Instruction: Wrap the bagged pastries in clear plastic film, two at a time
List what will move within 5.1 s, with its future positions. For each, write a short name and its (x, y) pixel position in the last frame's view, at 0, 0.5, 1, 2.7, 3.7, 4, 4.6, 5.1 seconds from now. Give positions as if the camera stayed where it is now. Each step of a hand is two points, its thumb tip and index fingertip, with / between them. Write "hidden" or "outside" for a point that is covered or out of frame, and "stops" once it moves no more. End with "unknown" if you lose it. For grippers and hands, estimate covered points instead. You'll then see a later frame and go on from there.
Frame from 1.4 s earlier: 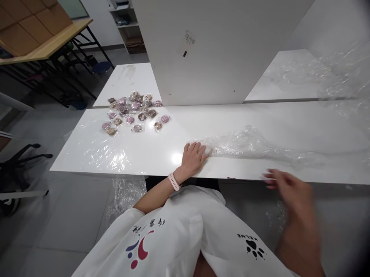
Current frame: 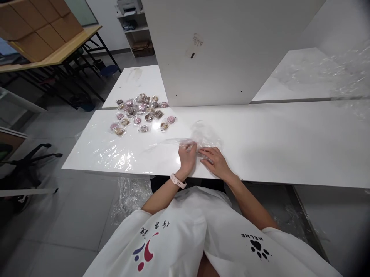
film-wrapped pastry bundle: (198, 148) (202, 146) (207, 144) hidden (264, 99) stops
clear plastic film sheet: hidden hidden hidden hidden (293, 132) (258, 149) (230, 135) (208, 151)
left hand: (193, 144)/(193, 142) (196, 149)/(200, 152) (203, 145)/(200, 141) (198, 128)/(200, 122) (199, 128)/(202, 125) (211, 146)/(206, 145) (166, 146)/(165, 149) (155, 141)/(155, 137)
right hand: (202, 159)/(197, 152) (208, 160)/(200, 152) (212, 144)/(210, 145) unknown

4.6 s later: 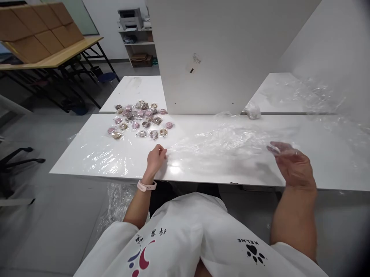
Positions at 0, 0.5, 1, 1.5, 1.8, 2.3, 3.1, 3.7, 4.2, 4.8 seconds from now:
clear plastic film sheet: (225, 141) (206, 156) (200, 147) (212, 150) (212, 150) (212, 150) (215, 154) (209, 153) (206, 153) (209, 152)
pair of bagged pastries: (159, 133) (159, 133) (158, 131) (156, 131) (155, 131) (201, 155) (205, 160) (200, 163) stops
left hand: (165, 150)/(164, 153) (155, 145)/(155, 141) (166, 132)/(167, 127) (160, 132)/(161, 129) (157, 131)/(159, 128) (207, 166)/(212, 157) (200, 184)/(209, 170) (185, 188)/(196, 180) (181, 163)/(184, 168) (196, 176)/(198, 162)
right hand: (273, 155)/(279, 156) (266, 148)/(259, 142) (213, 132)/(213, 124) (186, 182)/(181, 179) (197, 171)/(194, 167) (207, 183)/(202, 180) (257, 181)/(254, 179) (232, 160)/(228, 152) (226, 179)/(224, 181) (203, 179)/(199, 163)

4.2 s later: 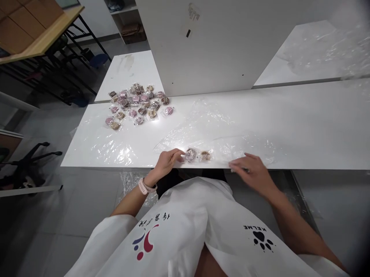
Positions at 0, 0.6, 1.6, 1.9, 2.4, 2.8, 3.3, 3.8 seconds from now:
clear plastic film sheet: (208, 140) (211, 138) (211, 136) (202, 139) (205, 138) (204, 133) (199, 131) (204, 129)
pair of bagged pastries: (198, 155) (201, 150) (199, 144) (199, 143) (200, 141) (200, 134) (197, 132) (202, 128)
left hand: (182, 152)/(186, 156) (198, 164)/(200, 149) (188, 153)/(193, 143) (174, 140)/(176, 142) (194, 152)/(200, 141) (194, 128)/(191, 130) (184, 140)/(186, 126) (192, 126)/(198, 125)
right hand: (231, 165)/(229, 167) (206, 166)/(201, 150) (210, 150)/(206, 141) (211, 141)/(211, 144) (210, 140)/(210, 137) (211, 130)/(214, 139) (202, 137)/(200, 132) (203, 135)/(203, 129)

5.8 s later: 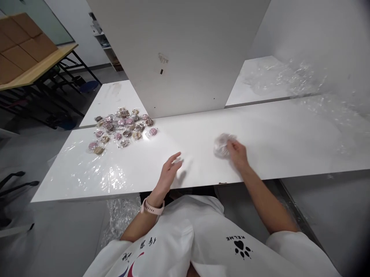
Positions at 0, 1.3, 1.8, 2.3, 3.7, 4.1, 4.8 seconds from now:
clear plastic film sheet: (223, 145) (230, 103) (230, 103) (230, 103) (230, 103) hidden hidden
pair of bagged pastries: (223, 145) (232, 105) (232, 105) (232, 105) hidden hidden hidden
clear plastic film sheet: hidden (320, 122) (216, 157) (200, 158) (184, 169) (199, 141) (189, 162)
left hand: (181, 163)/(183, 157) (174, 168)/(174, 159) (165, 167)/(165, 159) (164, 163)/(164, 154) (133, 158)/(133, 151) (115, 161)/(113, 152) (162, 179)/(159, 177)
right hand: (226, 142)/(224, 143) (298, 133)/(311, 134) (171, 181)/(161, 163) (240, 134)/(240, 131) (235, 157)/(236, 156) unknown

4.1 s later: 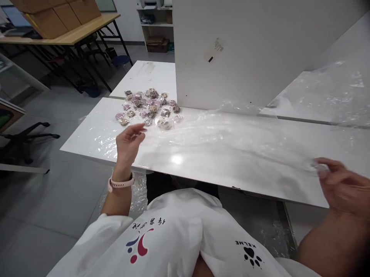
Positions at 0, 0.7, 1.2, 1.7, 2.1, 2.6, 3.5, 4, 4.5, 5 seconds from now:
clear plastic film sheet: (228, 138) (212, 156) (283, 180) (221, 149) (202, 149) (210, 148) (218, 145) (214, 147) (213, 140) (213, 142)
pair of bagged pastries: (164, 124) (164, 124) (164, 124) (164, 124) (164, 124) (165, 132) (218, 168) (212, 165) (210, 159) (210, 160)
left hand: (146, 133)/(145, 124) (177, 164)/(175, 162) (261, 239)/(253, 236) (207, 202)/(200, 213) (167, 141)/(164, 128) (167, 136)/(169, 131) (215, 176)/(222, 158) (192, 177)/(196, 175) (196, 155)/(204, 151) (204, 159)/(210, 151)

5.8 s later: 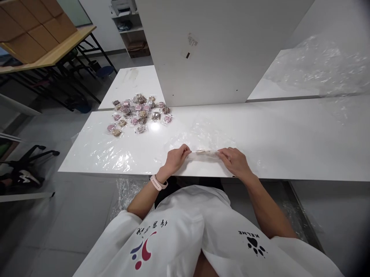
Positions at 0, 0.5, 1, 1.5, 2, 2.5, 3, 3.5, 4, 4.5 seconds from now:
clear plastic film sheet: (203, 146) (202, 147) (202, 142) (202, 142) (212, 142) (215, 144) (206, 143) (208, 137) (221, 132) (264, 92)
pair of bagged pastries: (203, 153) (203, 154) (204, 144) (204, 142) (210, 144) (207, 145) (206, 145) (208, 137) (221, 132) (264, 92)
left hand: (188, 151)/(188, 154) (192, 157)/(201, 150) (175, 135)/(174, 131) (191, 140)/(190, 142) (209, 153)/(210, 142) (214, 159)/(216, 147) (203, 151)/(208, 140) (203, 134)/(202, 132) (191, 143)/(189, 136) (188, 153)/(186, 142)
right hand: (217, 152)/(216, 156) (207, 157)/(205, 149) (211, 139)/(211, 140) (213, 140)/(212, 141) (222, 146)/(223, 138) (235, 143)/(231, 147) (208, 155)/(202, 145) (212, 133)/(213, 128) (228, 138)/(224, 131) (264, 94)/(267, 89)

